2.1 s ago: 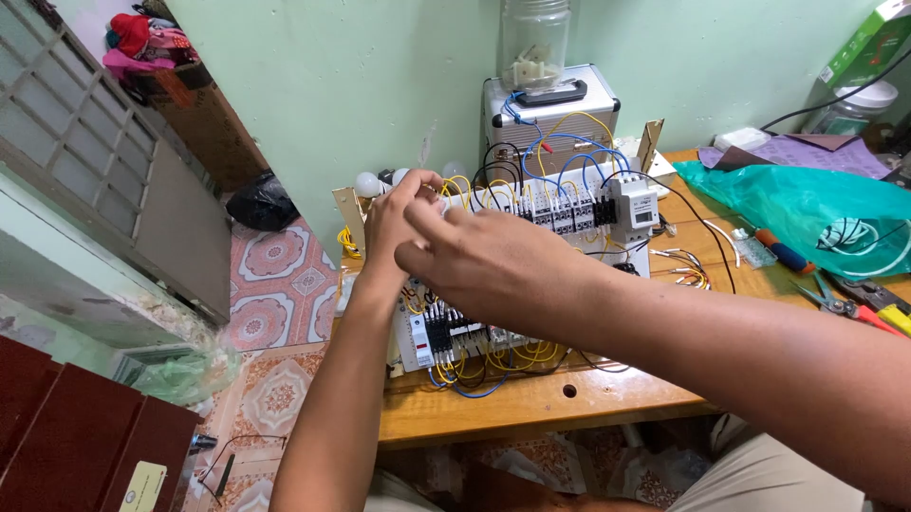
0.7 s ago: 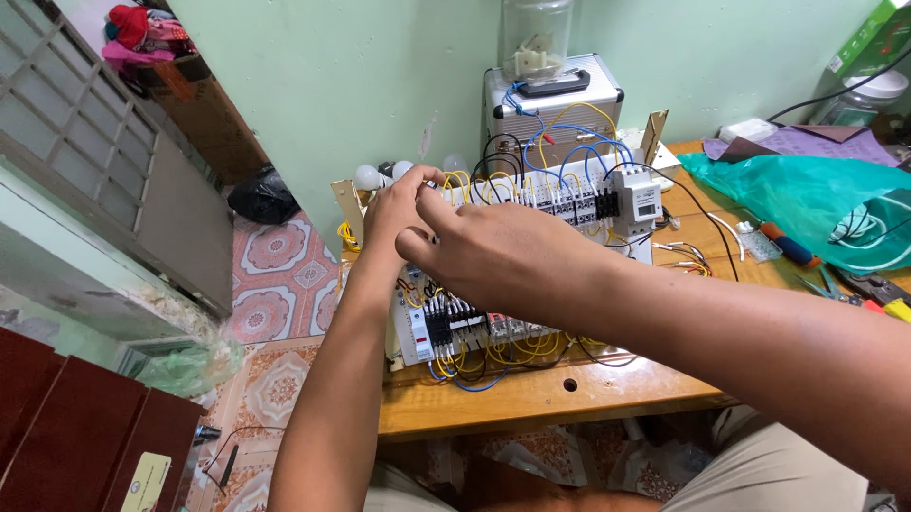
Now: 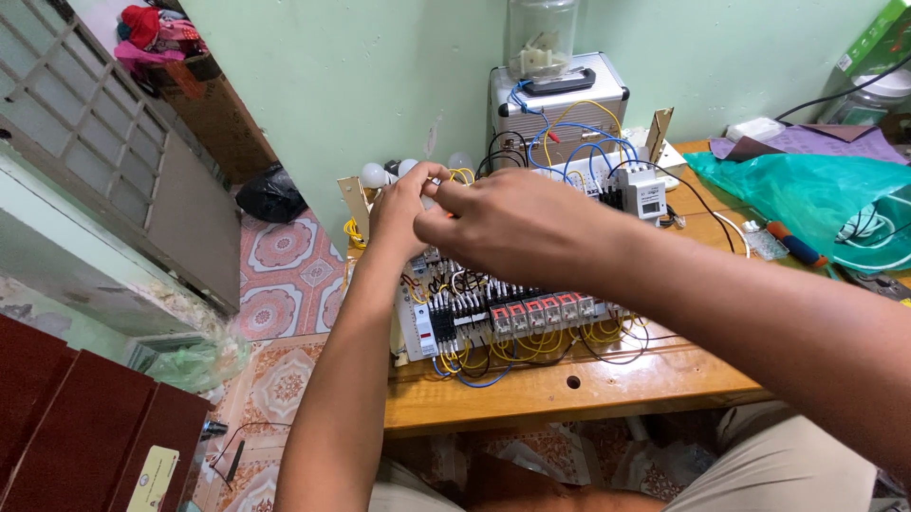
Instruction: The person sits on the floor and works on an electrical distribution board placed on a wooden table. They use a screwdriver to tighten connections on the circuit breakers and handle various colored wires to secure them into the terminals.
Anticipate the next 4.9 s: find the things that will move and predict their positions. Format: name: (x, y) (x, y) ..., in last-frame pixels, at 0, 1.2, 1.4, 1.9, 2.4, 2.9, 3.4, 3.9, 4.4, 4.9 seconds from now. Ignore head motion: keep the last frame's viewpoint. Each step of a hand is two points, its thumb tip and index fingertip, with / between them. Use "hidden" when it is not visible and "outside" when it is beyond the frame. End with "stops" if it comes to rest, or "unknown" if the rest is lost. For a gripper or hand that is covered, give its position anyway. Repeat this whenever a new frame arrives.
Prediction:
orange and blue screwdriver: hidden hidden (476, 250) hidden hidden hidden hidden hidden hidden (701, 310)
left hand: (443, 207)/(446, 180) (457, 207)/(459, 182) (458, 208)/(466, 180) (463, 208)/(471, 180) (457, 191)/(465, 174) (459, 189)/(466, 173) (459, 194)/(465, 177) (458, 195)/(465, 178) (461, 193)/(467, 175) (460, 196)/(459, 180)
right hand: (446, 230)/(440, 222) (489, 257)/(490, 251) (470, 285)/(476, 273) (457, 270)/(441, 261) (459, 272)/(448, 256) (463, 249)/(451, 243) (467, 248)/(452, 236) (472, 239)/(454, 219) (501, 240)/(514, 239) (700, 330)/(692, 307)

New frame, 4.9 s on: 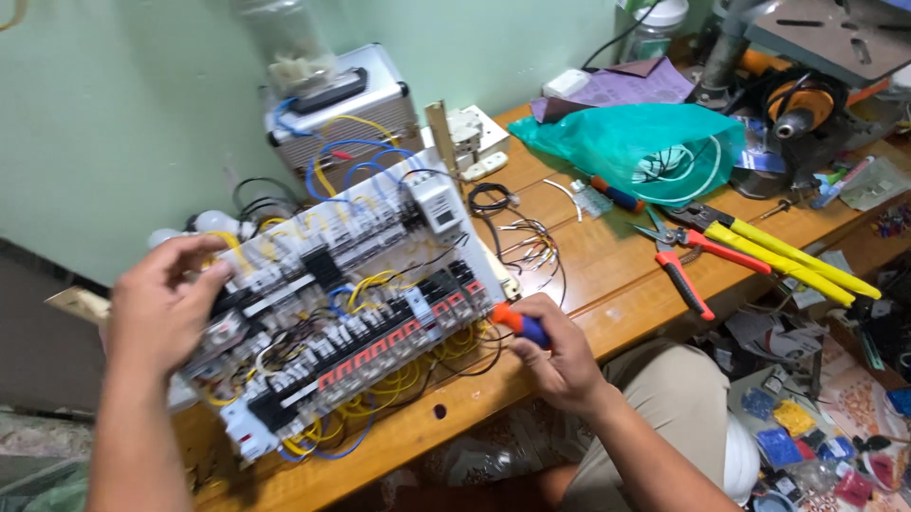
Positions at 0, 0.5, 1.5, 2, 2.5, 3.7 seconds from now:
orange and blue screwdriver: (512, 319) (629, 287) (621, 276) stops
short yellow wire: (228, 240) (210, 245) (160, 278) (27, 267) (541, 182) hidden
left hand: (225, 267)/(222, 247) (199, 261)/(192, 247) (112, 311)/(117, 287) (6, 304)/(6, 289) (516, 189)/(515, 181) (263, 368)/(247, 355)
right hand: (512, 345)/(507, 315) (589, 299)/(597, 299) (585, 294)/(595, 292) (584, 291)/(594, 287) (586, 292)/(593, 290) (586, 293)/(587, 286)

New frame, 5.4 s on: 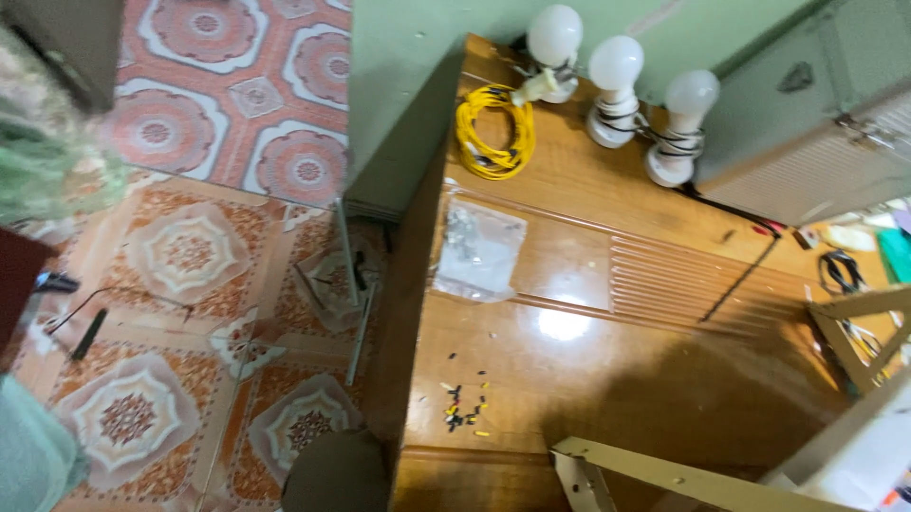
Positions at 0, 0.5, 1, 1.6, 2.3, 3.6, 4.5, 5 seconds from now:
white electrical distribution board: hidden hidden hidden (787, 349) (761, 278) (839, 338) outside outside

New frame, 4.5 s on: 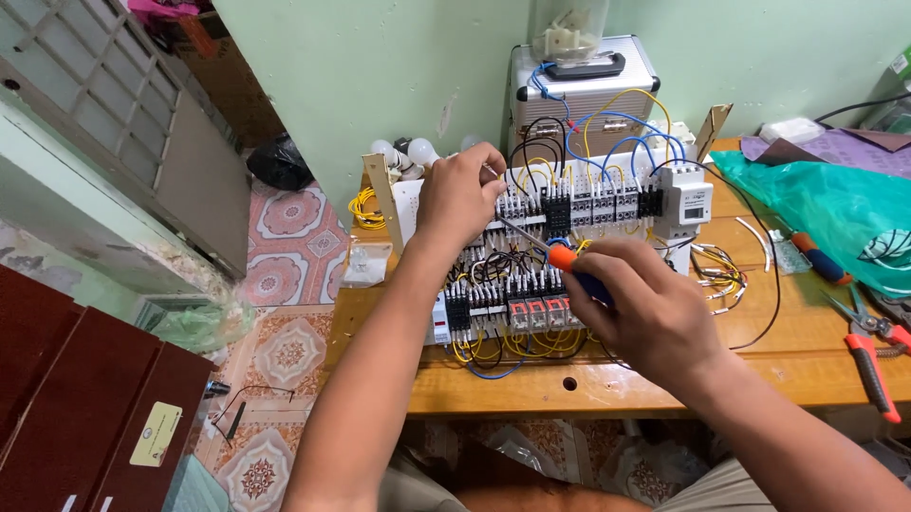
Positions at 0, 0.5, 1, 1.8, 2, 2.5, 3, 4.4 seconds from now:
orange and blue screwdriver: (558, 255) (542, 251) (506, 241) (509, 257) (513, 240) hidden hidden (509, 248)
short yellow wire: hidden hidden hidden hidden hidden (474, 151) (477, 150) (494, 173)
right hand: (568, 279)/(582, 262) (544, 264)/(560, 260) (505, 259)/(527, 254) (528, 286)/(510, 279) (519, 284)/(513, 284) (519, 285)/(510, 285) (512, 291)/(496, 287) (540, 280)/(492, 248)

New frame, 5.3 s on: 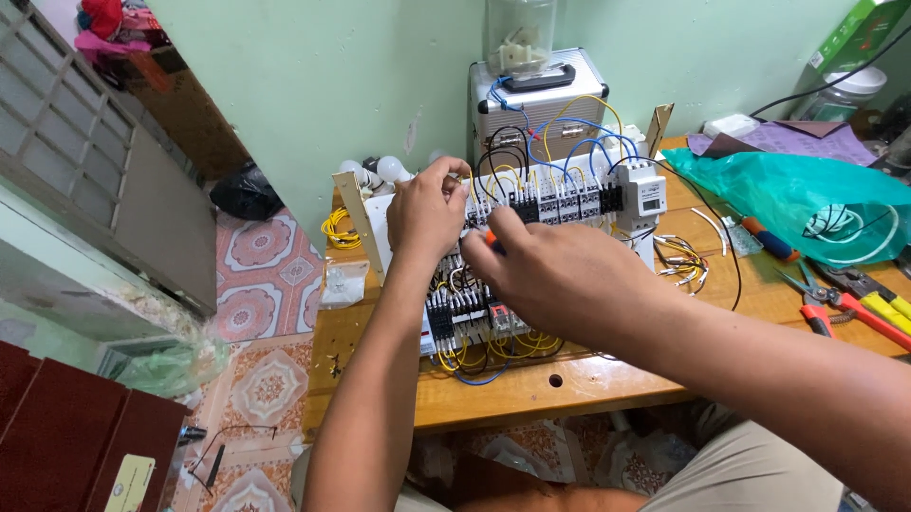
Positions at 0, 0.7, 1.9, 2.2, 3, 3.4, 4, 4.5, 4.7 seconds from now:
orange and blue screwdriver: (490, 238) hidden outside (832, 379) (794, 373) (805, 378) (594, 300) (560, 280) (550, 274)
short yellow wire: (464, 175) (464, 178) (515, 135) (905, 174) hidden hidden hidden hidden hidden
left hand: (460, 186)/(469, 174) (462, 188)/(471, 176) (535, 182)/(529, 171) (864, 238)/(878, 233) (809, 260)/(828, 252) (594, 192)/(588, 166) (481, 199)/(476, 162) (474, 193)/(478, 165) (469, 189)/(476, 167)
right hand: (513, 267)/(487, 245) (510, 256)/(488, 244) outside/(881, 373) (817, 359)/(808, 366) (766, 353)/(758, 363) (786, 359)/(780, 365) (553, 306)/(567, 288) (485, 240)/(484, 217) (482, 237)/(488, 215)

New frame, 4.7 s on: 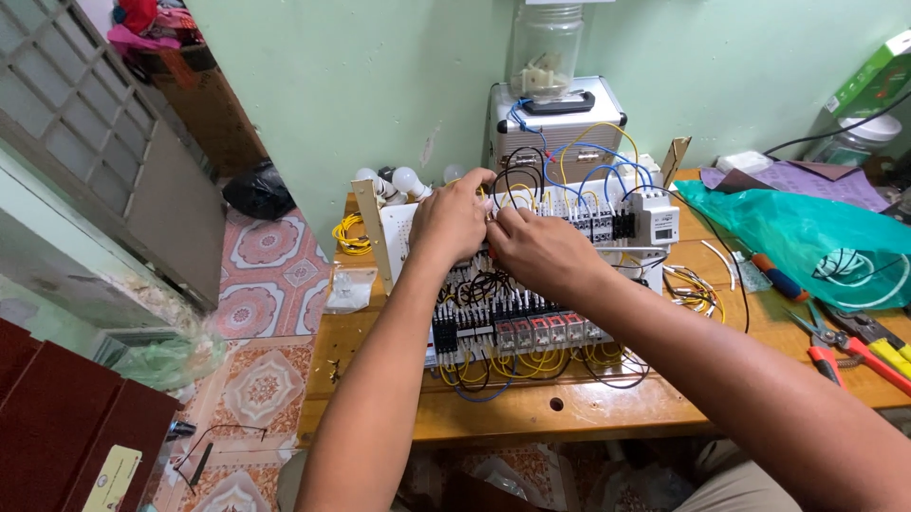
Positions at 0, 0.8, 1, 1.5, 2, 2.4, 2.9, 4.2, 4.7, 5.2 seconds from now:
orange and blue screwdriver: (561, 296) (520, 267) (669, 269) (809, 247) (751, 274) (871, 193) hidden (537, 266) (517, 251) (506, 258)
right hand: (493, 254)/(501, 233) (518, 282)/(523, 263) (640, 272)/(633, 254) (795, 254)/(794, 250) (753, 276)/(759, 282) (805, 185)/(802, 183) (585, 260)/(546, 275) (575, 267)/(520, 256) (493, 255)/(509, 241) (529, 274)/(495, 267)

